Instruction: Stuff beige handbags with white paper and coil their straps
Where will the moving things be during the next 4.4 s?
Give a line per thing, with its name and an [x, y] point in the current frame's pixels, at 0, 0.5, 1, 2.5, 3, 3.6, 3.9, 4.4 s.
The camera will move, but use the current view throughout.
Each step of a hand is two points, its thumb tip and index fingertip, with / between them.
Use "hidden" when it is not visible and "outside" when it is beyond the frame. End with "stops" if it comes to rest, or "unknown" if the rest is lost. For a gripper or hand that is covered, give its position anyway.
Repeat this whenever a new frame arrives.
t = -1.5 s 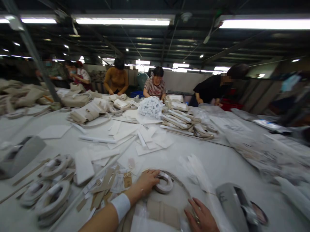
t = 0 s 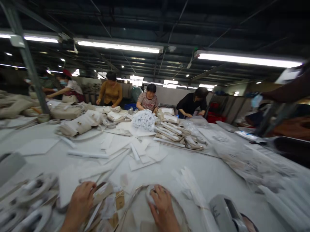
brown cardboard strip: [103, 191] [110, 201] [121, 202] [167, 207] [166, 205] [164, 203] [161, 200] [157, 197]
brown cardboard strip: hidden hidden [107, 207] [104, 200] stops
left hand: [94, 189]/[96, 190] [107, 186]/[107, 190] [107, 194]/[109, 190] [150, 190]/[150, 185] [158, 192]/[157, 180] [154, 188]/[157, 186] [155, 187]/[157, 185] [153, 189]/[154, 187]
right hand: [153, 205]/[149, 193] [109, 204]/[114, 218] [121, 201]/[125, 214] [165, 202]/[165, 215] unknown

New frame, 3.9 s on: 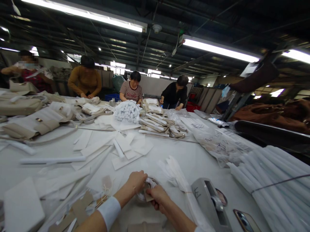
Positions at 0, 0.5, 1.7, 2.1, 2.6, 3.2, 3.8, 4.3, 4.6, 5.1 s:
brown cardboard strip: [149, 195] [144, 192] [140, 174] [140, 173] [143, 172] [142, 177] [141, 172] stops
left hand: [142, 182]/[144, 179] [140, 184]/[141, 181] [137, 172]/[137, 174] [138, 175]/[138, 172] [138, 173]/[140, 172] [140, 178]/[142, 177] [139, 170]/[139, 173] stops
right hand: [146, 190]/[147, 194] [145, 199]/[145, 189] [146, 176]/[145, 178] [146, 174]/[144, 177] [144, 172]/[144, 176] [146, 179]/[144, 176] [146, 182]/[141, 177] [142, 182]/[139, 178] [142, 183]/[139, 178] [142, 180]/[139, 180]

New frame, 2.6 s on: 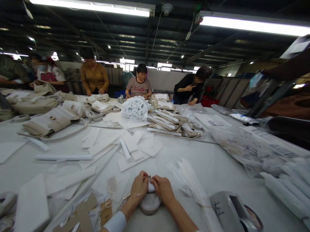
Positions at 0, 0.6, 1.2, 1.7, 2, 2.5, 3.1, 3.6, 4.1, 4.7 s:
brown cardboard strip: [150, 179] [149, 184] [148, 178] [148, 179] [148, 178] [148, 178] [148, 180] [148, 185] [147, 188] [146, 191]
left hand: [145, 179]/[147, 178] [147, 185]/[149, 184] [146, 175]/[146, 178] [145, 176]/[148, 179] [146, 175]/[148, 178] [145, 176]/[147, 179] [145, 177]/[147, 180] [145, 182]/[148, 186] [145, 191]/[148, 188] [142, 192]/[147, 193]
right hand: [151, 179]/[151, 183] [154, 187]/[151, 183] [153, 190]/[147, 183] [149, 191]/[146, 185] [149, 191]/[145, 186] [148, 188]/[146, 188] [149, 190]/[147, 186] [148, 189]/[149, 190] [151, 187]/[147, 186] [149, 188]/[148, 192]

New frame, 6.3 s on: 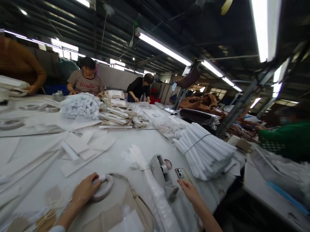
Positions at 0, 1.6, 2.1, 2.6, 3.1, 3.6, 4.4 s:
piece of clear tape: [176, 181] hidden [105, 175] [99, 176] [102, 175] [104, 173] hidden
left hand: [99, 179]/[98, 179] [99, 179]/[98, 178] [98, 178]/[98, 175] [97, 178]/[97, 175] [96, 177]/[100, 167] [97, 179]/[101, 175] [96, 177]/[100, 175]
right hand: [179, 178]/[177, 182] [183, 208]/[184, 215] [106, 175]/[107, 181] unknown

